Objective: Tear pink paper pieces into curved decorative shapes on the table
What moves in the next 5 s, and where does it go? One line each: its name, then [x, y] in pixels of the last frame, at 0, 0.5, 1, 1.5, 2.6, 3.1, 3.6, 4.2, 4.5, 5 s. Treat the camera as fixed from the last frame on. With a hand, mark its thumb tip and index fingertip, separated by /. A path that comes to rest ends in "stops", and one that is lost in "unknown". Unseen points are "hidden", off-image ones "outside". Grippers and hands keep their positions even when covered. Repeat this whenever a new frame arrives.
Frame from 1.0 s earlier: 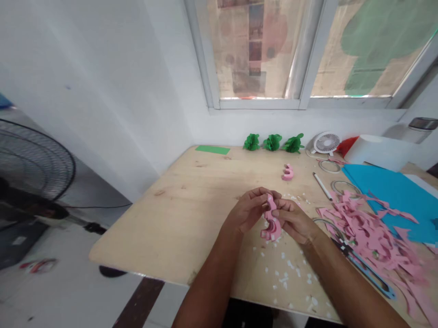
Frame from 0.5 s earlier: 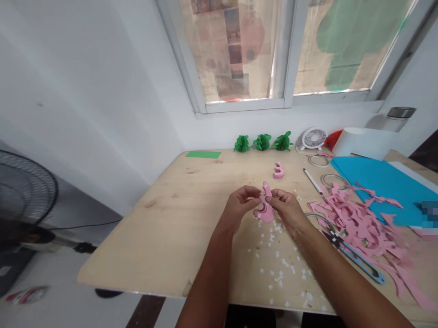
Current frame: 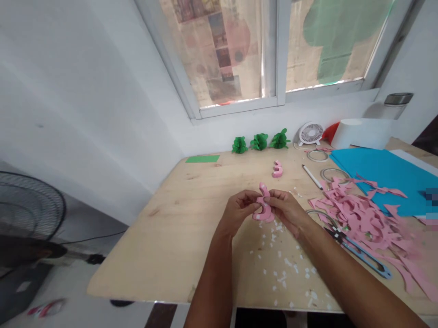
pink curved paper cutout: [264, 203] [265, 203] [264, 204] [263, 202] [265, 209] [262, 199] [258, 192] [259, 193] [260, 192] [253, 195]
pink curved paper cutout: [266, 212] [266, 212] [266, 213] [265, 212] [266, 216] [272, 214] [299, 209] [299, 209] [299, 209] hidden
left hand: [261, 207]/[261, 199] [262, 207]/[261, 199] [261, 206]/[260, 198] [262, 203]/[260, 197] [263, 207]/[260, 210] [259, 199]/[256, 200] [255, 196]/[255, 194] [260, 197]/[259, 195] [261, 197]/[260, 194] [252, 194]/[252, 195]

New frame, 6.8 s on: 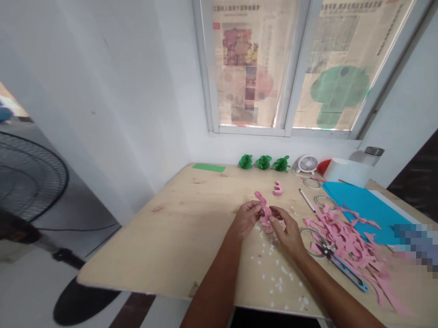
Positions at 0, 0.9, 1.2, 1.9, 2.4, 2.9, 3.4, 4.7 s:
pink curved paper cutout: [264, 210] [272, 209] stops
left hand: [261, 207]/[262, 206] [273, 214]/[270, 205] [272, 213]/[270, 206] [271, 210]/[269, 206] [272, 212]/[271, 214] stops
right hand: [271, 218]/[269, 209] [274, 213]/[270, 215] stops

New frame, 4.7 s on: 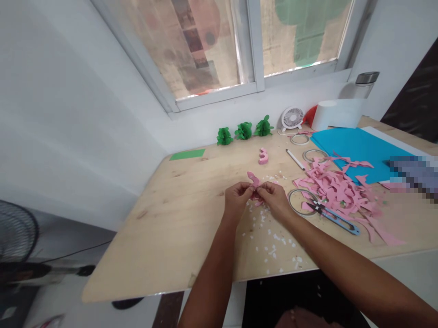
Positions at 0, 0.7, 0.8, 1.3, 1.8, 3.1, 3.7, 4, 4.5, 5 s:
right hand: [255, 189]/[255, 193] [257, 191]/[255, 192] [255, 190]/[255, 192] [257, 193]/[256, 193] [257, 188]/[255, 190] [256, 190]/[256, 192] [256, 187]/[255, 192] [257, 189]/[257, 192] [256, 190]/[257, 193] [266, 185]/[263, 185]

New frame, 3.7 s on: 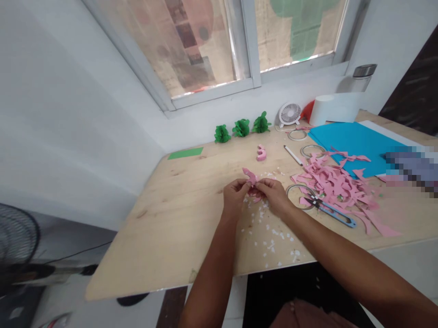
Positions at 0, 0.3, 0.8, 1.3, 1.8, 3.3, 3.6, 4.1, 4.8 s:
right hand: [253, 184]/[253, 189] [255, 186]/[254, 188] [254, 187]/[255, 189] [264, 182]/[261, 182] [261, 180]/[258, 181] unknown

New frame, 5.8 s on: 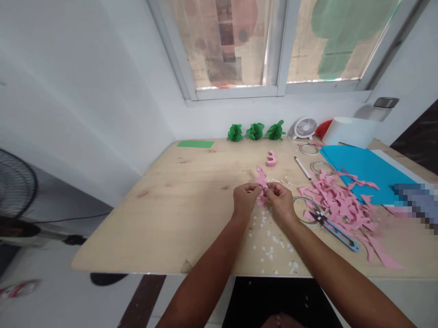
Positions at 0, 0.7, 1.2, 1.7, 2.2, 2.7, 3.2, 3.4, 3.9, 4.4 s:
pink curved paper cutout: [261, 184] [261, 185] [262, 186] [267, 185] stops
left hand: [261, 188]/[263, 188] [259, 190]/[260, 189] [252, 186]/[253, 187] [260, 187]/[259, 186] [265, 189]/[264, 190] [265, 188]/[264, 187] [263, 188]/[262, 185] [262, 188]/[263, 187] stops
right hand: [264, 189]/[264, 188] [262, 189]/[263, 189] [265, 188]/[266, 187] [271, 184]/[272, 184] [271, 184]/[270, 184] [268, 186]/[269, 189] stops

